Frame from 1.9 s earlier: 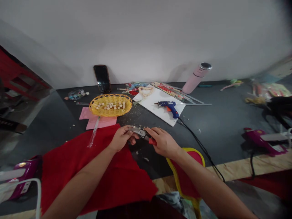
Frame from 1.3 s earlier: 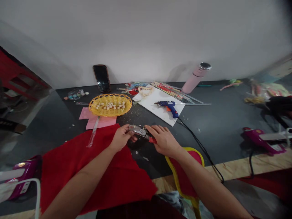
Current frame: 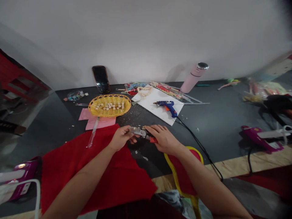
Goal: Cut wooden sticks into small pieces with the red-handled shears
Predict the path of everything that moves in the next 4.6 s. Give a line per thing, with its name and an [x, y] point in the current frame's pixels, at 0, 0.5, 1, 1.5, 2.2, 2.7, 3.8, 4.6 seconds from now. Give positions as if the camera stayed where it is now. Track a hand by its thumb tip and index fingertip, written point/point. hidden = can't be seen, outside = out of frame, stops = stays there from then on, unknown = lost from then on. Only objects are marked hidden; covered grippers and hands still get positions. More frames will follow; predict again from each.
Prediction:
left hand: [135, 133]/[135, 133] [136, 133]/[137, 134] [134, 130]/[137, 130] [135, 132]/[138, 133] [135, 132]/[137, 136] [135, 132]/[137, 133] [134, 132]/[132, 134] [134, 129]/[135, 127]

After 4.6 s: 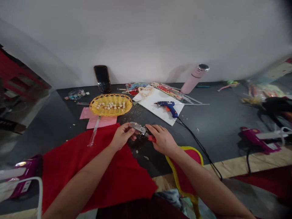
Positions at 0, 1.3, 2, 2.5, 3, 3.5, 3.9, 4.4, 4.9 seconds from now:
left hand: [136, 129]/[137, 127] [137, 133]/[136, 134] [136, 130]/[136, 132] [136, 131]/[137, 132] [138, 134]/[136, 135] [136, 133]/[136, 134] [137, 130]/[137, 128] stops

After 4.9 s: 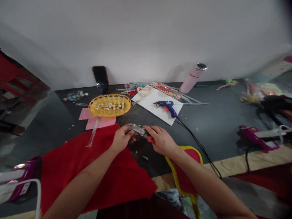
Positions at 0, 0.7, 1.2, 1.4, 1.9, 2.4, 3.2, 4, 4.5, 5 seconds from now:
red-handled shears: [146, 135] [147, 135] [152, 128] [154, 124] [163, 124] [198, 124] [193, 126] stops
short wooden stick piece: hidden hidden hidden hidden hidden hidden hidden [139, 105] [141, 125] [137, 130]
left hand: [135, 131]/[136, 130] [135, 131]/[136, 130] [132, 126]/[132, 128] [132, 126]/[132, 127] [134, 127]/[133, 128] [135, 128]/[134, 129] [133, 128]/[133, 129] [132, 125]/[131, 127] [137, 129]/[137, 129] [138, 131]/[136, 132]
right hand: [154, 141]/[144, 127] [153, 140]/[145, 128] [154, 133]/[150, 124] [155, 130]/[153, 120] [162, 130]/[162, 117] [194, 128]/[199, 121] [141, 109]/[137, 108] [141, 109]/[139, 109] [144, 125]/[142, 124] [139, 132]/[138, 131]

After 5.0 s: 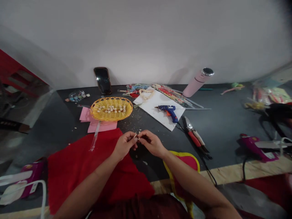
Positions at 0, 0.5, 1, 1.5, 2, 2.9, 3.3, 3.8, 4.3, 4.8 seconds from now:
thin wooden stick: [135, 136] [135, 138] [134, 137] [133, 132] [129, 130] [134, 133] [131, 131] [137, 136] stops
left hand: [139, 138]/[137, 138] [138, 139]/[137, 141] [139, 138]/[137, 140] [134, 134]/[134, 129] [131, 131]/[130, 128] [135, 134]/[133, 131] [133, 133]/[131, 129] [138, 138]/[137, 136] [139, 139]/[137, 139] [139, 139]/[138, 141]
right hand: [140, 139]/[139, 137] [141, 140]/[139, 138] [141, 138]/[139, 139] [148, 131]/[145, 132] [151, 130]/[146, 128] [143, 139]/[142, 137] [142, 139]/[141, 137] [142, 137]/[140, 139] stops

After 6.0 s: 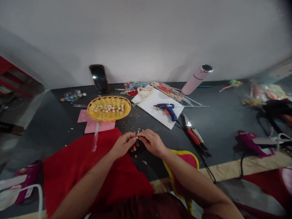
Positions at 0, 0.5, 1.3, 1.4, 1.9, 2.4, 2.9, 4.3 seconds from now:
right hand: [140, 138]/[136, 137] [140, 140]/[140, 142] [141, 137]/[141, 141] [141, 137]/[141, 141] [140, 137]/[140, 141] [140, 137]/[141, 141] [140, 138]/[139, 141] [140, 139]/[138, 140]

